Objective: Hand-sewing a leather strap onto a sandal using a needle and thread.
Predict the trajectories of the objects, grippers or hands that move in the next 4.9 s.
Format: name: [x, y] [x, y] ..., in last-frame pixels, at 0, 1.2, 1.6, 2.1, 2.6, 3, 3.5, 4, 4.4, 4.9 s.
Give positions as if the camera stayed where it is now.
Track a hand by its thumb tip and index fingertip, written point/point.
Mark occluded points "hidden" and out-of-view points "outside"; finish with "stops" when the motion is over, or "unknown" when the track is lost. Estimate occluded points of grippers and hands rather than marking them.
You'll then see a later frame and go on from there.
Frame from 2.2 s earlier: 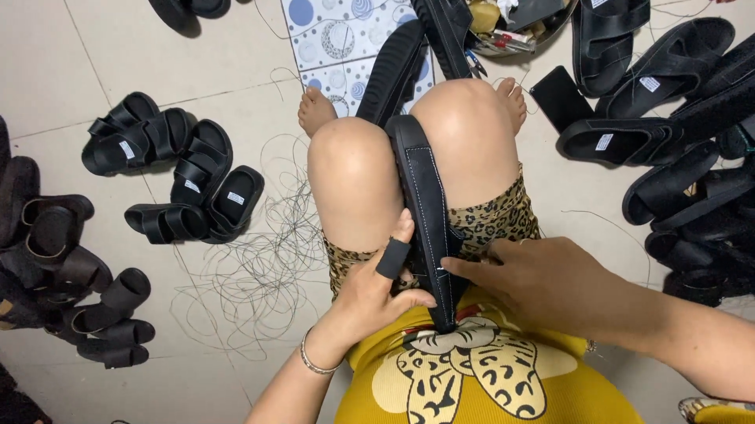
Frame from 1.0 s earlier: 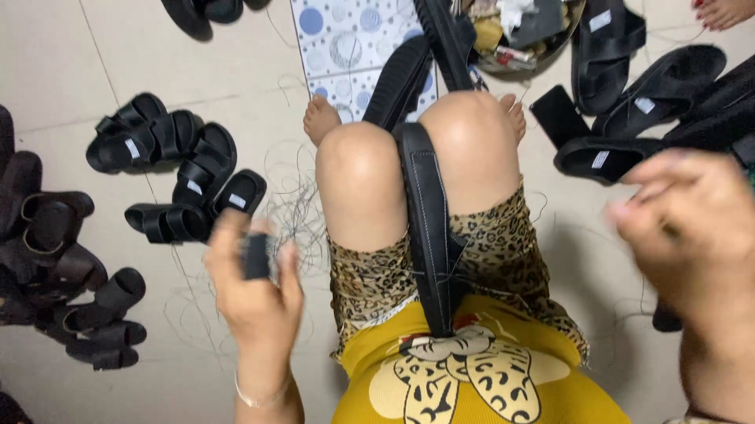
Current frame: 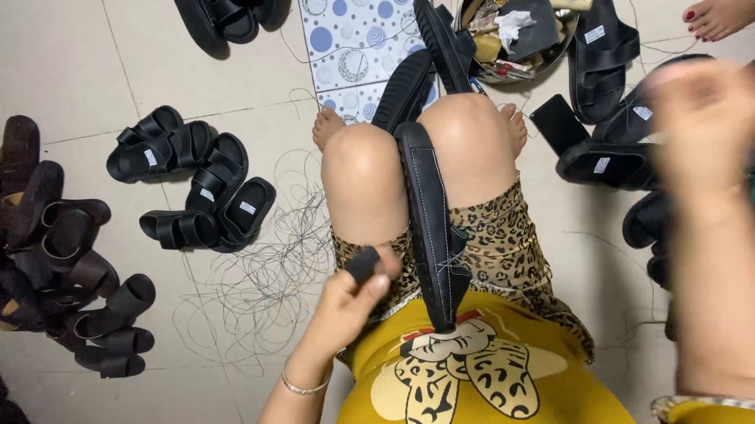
wooden-handled sewing awl: hidden [497, 250] [480, 259] [447, 265] [541, 259] [504, 255] hidden hidden hidden hidden
dark sewing thread: [451, 266] [409, 265] [428, 269] [411, 269] [463, 269] [450, 264] [418, 287] [451, 265] [372, 230] [374, 245]
left hand: [386, 279]/[396, 275] [400, 279]/[381, 225] [427, 300]/[413, 217] [400, 270]/[386, 248] [395, 272]/[393, 250] [381, 291]/[393, 291] [421, 344]/[419, 341] [384, 275]/[408, 272] [267, 158]/[296, 162] [354, 243]/[323, 202]
right hand: [663, 78]/[668, 84] [500, 283]/[461, 246] [484, 299]/[448, 254] [446, 271]/[438, 249] [562, 280]/[526, 241] [482, 275]/[490, 286] [440, 288]/[435, 293] [515, 238]/[506, 204] [460, 285]/[484, 313] [518, 264]/[486, 220]

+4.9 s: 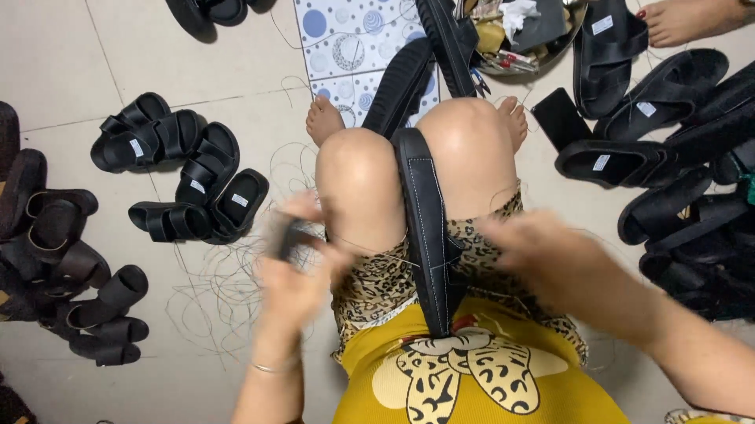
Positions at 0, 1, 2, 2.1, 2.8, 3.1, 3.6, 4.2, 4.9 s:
wooden-handled sewing awl: hidden [444, 264] [493, 249] [492, 255] hidden hidden hidden [476, 256] [449, 255]
dark sewing thread: [372, 252] [405, 269] [454, 258] [447, 265] [450, 267] [375, 241] [365, 245] [430, 261] [413, 255]
left hand: [351, 250]/[319, 209] [393, 290]/[385, 268] [458, 287]/[452, 302] [464, 296]/[460, 305] [374, 309]/[399, 313] [311, 191]/[324, 176] [251, 208]/[229, 189] [433, 296]/[404, 212] [406, 270]/[409, 253]
right hand: [518, 272]/[486, 228] [445, 273]/[434, 249] [473, 263]/[462, 271] [479, 264]/[465, 269] [536, 234]/[531, 221] [473, 323]/[468, 319] [539, 223]/[528, 183] [496, 290]/[450, 250] [449, 262]/[434, 233]

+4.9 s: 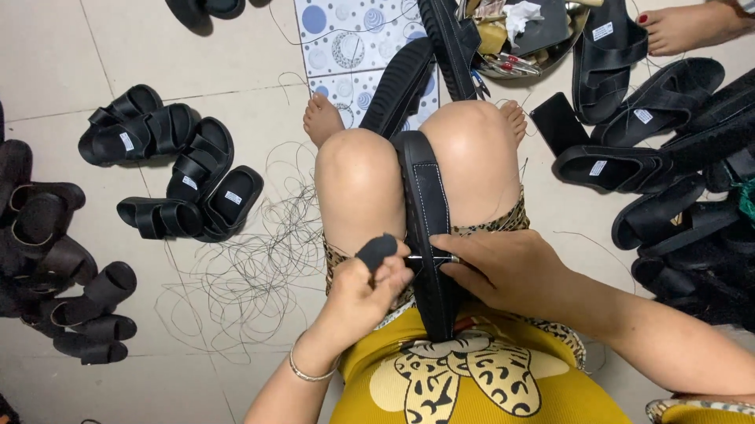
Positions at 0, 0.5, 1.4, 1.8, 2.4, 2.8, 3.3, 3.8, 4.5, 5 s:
wooden-handled sewing awl: [448, 258] [449, 256] [528, 260] [504, 249] hidden hidden hidden [485, 254] [443, 248] [445, 249]
dark sewing thread: [412, 258] [411, 256] [415, 257] [441, 266] [414, 278] [453, 254] [362, 230] [402, 255] [416, 254] [419, 249]
left hand: [405, 272]/[408, 255] [404, 267]/[399, 264] [338, 252]/[336, 239] [448, 337]/[442, 335] [390, 314]/[391, 320] [387, 295]/[409, 291] [224, 128]/[250, 126] [405, 282]/[389, 229] [440, 281]/[415, 211] [413, 265]/[416, 249]
right hand: [449, 265]/[433, 235] [449, 262]/[444, 237] [509, 282]/[481, 250] [468, 275]/[467, 254] [438, 278]/[431, 283] [583, 172]/[579, 158] [464, 256]/[469, 274] [492, 280]/[455, 253] [443, 252]/[440, 234] [451, 255]/[438, 222]

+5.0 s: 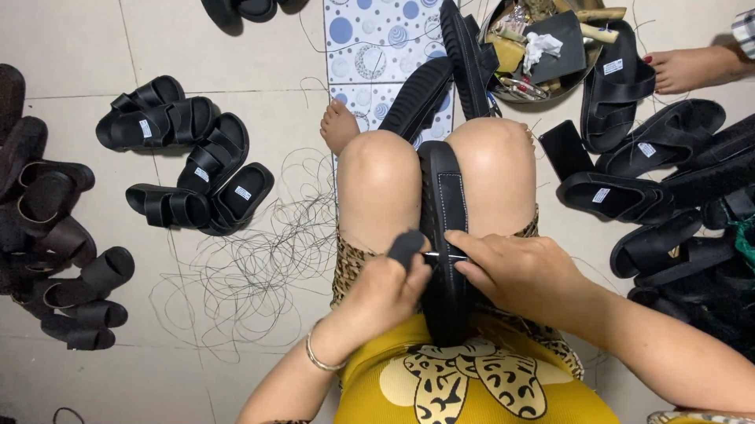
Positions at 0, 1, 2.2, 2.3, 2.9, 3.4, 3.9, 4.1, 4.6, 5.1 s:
wooden-handled sewing awl: [455, 257] [463, 258] hidden hidden hidden [588, 210] [484, 254] [480, 250] [457, 250] [524, 246]
dark sewing thread: [429, 254] [422, 257] [407, 255] [470, 234] [399, 236] [376, 238] [434, 260] [430, 257] [416, 253] [453, 247]
left hand: [422, 270]/[425, 255] [412, 253]/[408, 274] [371, 273]/[372, 260] [379, 268]/[371, 225] [357, 204]/[359, 185] [230, 165]/[219, 175] [429, 305]/[425, 215] [431, 299]/[426, 215] [402, 268]/[392, 248] [405, 251]/[400, 234]
right hand: [461, 263]/[450, 230] [461, 264]/[449, 231] [469, 239]/[469, 242] [517, 186]/[527, 187] [482, 332]/[478, 336] [565, 210]/[573, 164] [489, 279]/[461, 251] [494, 281]/[458, 242] [461, 256]/[446, 225] [545, 255]/[520, 229]

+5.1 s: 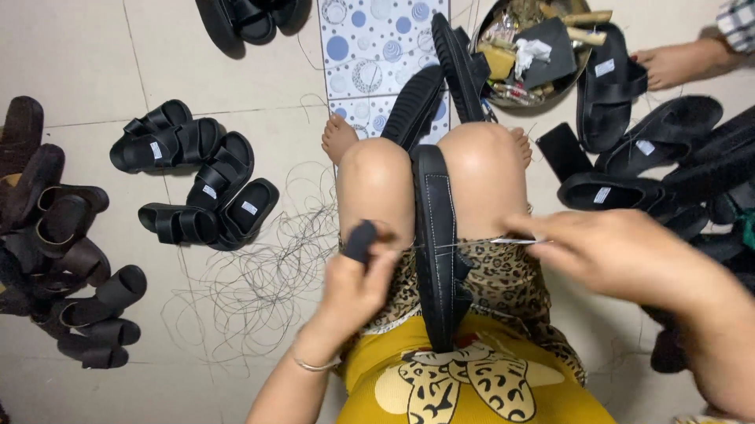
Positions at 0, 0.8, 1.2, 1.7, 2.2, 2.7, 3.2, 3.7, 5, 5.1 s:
black sandal with white-stitched strap: [438, 246] [438, 246] [438, 246] [438, 246] [438, 246] [438, 246] [438, 246] [425, 226] [454, 231] [452, 230]
wooden-handled sewing awl: [519, 240] [523, 222] [490, 253] [499, 252] [508, 250] [553, 236] [600, 221] [446, 285] [502, 235] [500, 235]
dark sewing thread: [448, 245] [390, 241] [434, 259] [409, 245] [450, 248] [389, 210] [377, 211] [523, 213] stops
left hand: [399, 251]/[395, 234] [464, 273]/[452, 286] [445, 310]/[424, 319] [392, 286]/[396, 257] [399, 236]/[427, 224] [317, 98]/[340, 111] [308, 233]/[311, 212] [423, 339]/[412, 265] [456, 269]/[446, 171] [457, 267]/[444, 171]
right hand: [539, 248]/[514, 224] [494, 231]/[485, 215] [465, 269]/[453, 254] [439, 251]/[434, 253] [480, 249]/[469, 213] [466, 269]/[461, 295] [565, 203]/[557, 180] [434, 298]/[426, 248] [499, 249]/[473, 234] [499, 249]/[478, 233]

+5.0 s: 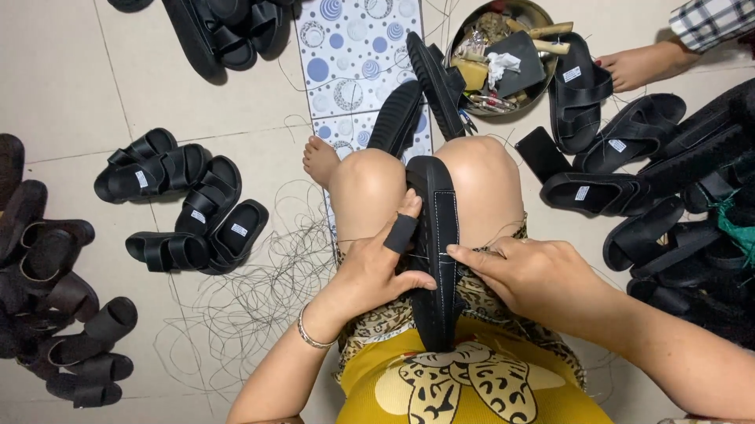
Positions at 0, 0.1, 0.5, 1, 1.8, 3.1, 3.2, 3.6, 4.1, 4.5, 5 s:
wooden-handled sewing awl: [484, 252] [481, 252] [453, 259] [522, 250] [489, 273] [577, 230] [552, 237] [483, 256] [482, 254] [467, 252] [448, 249]
dark sewing thread: [501, 230] [501, 230] [414, 260] [452, 257] [397, 256] [375, 225] [372, 231] [349, 233] [349, 233] [349, 233] [414, 252]
left hand: [441, 288]/[424, 195] [443, 286]/[422, 195] [412, 264]/[403, 242] [403, 262]/[406, 241] [460, 341]/[435, 341] [292, 150]/[294, 167] [286, 180]/[274, 161] [424, 290]/[407, 195] [422, 293]/[410, 195] [425, 281]/[385, 178] [405, 256]/[404, 242]
right hand: [481, 266]/[456, 252] [482, 266]/[460, 251] [454, 265]/[445, 239] [547, 267]/[517, 235] [462, 278]/[436, 271] [556, 200]/[554, 179] [551, 236]/[537, 196] [481, 278]/[449, 256] [482, 277]/[448, 254] [430, 246]/[444, 248] [454, 256]/[442, 225]

